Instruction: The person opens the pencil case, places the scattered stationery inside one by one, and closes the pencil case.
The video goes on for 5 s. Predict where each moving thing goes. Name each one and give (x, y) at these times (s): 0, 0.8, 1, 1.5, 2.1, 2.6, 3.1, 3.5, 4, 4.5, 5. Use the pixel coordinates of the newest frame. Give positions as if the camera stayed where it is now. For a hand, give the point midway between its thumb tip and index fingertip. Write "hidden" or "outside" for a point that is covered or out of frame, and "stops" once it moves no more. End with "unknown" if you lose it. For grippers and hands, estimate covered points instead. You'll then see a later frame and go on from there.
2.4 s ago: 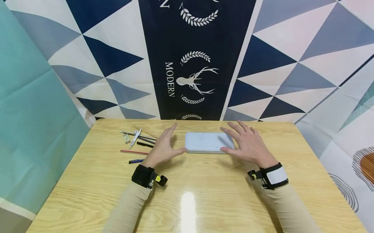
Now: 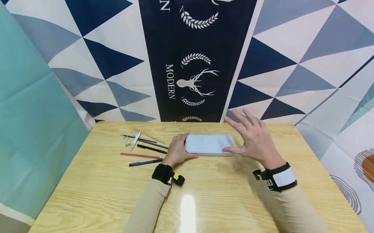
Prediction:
right hand: (230, 134) (217, 143) (216, 143) (214, 145) (210, 144) (210, 144) (208, 143) (209, 143) stops

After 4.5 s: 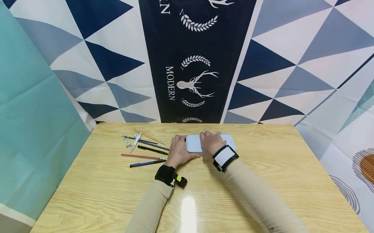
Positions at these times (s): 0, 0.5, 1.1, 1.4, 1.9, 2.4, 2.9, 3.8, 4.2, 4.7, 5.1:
light blue pencil case: (210, 144) (210, 144) (210, 143) (209, 139) (209, 137) stops
right hand: (210, 144) (211, 144) (214, 135) (216, 126) (216, 121) (214, 120) (212, 126) (213, 120) (222, 119) (233, 111) (235, 111)

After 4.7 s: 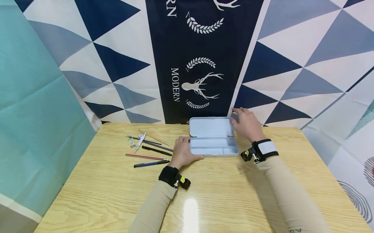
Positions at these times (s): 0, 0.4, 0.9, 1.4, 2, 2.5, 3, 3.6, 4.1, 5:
left hand: (203, 147) (203, 147) (203, 147) (203, 147) (203, 147) (203, 147) (203, 148) (203, 147) (203, 148) (202, 140)
right hand: (238, 114) (239, 114) (240, 126) (240, 133) (239, 135) (238, 137) (239, 142) stops

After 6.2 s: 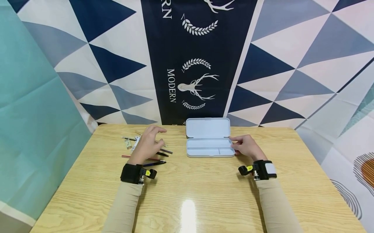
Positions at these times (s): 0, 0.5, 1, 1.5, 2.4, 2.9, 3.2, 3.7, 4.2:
white drawing compass: (136, 143) (136, 143) (139, 139) (138, 141) (138, 141) (138, 141) (137, 138) (138, 131) (139, 124)
left hand: (169, 135) (147, 133) (145, 144) (141, 148) (141, 147) (141, 147) (141, 145) (141, 134) (142, 128)

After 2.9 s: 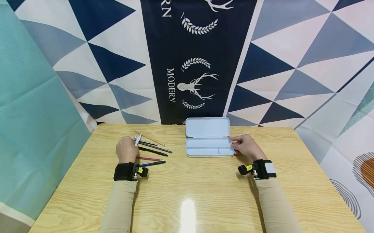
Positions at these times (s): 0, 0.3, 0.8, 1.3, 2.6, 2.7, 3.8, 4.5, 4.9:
white drawing compass: (137, 140) (137, 138) (137, 130) (138, 124) (163, 129) (165, 130) (178, 141) (187, 142) (188, 143)
left hand: (141, 146) (141, 145) (141, 134) (141, 127) (166, 132) (167, 133) (180, 143) (183, 143) (185, 143)

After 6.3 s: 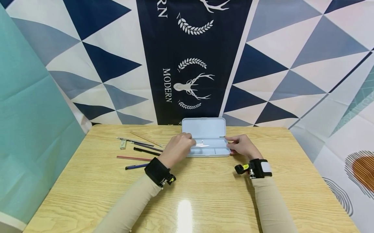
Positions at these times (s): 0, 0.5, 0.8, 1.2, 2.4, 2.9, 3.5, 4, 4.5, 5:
white drawing compass: (199, 145) (202, 146) (203, 148) (203, 151) stops
left hand: (197, 144) (199, 145) (201, 147) (201, 149) (200, 152) (201, 153) (200, 153) (199, 154) (202, 152) (204, 148)

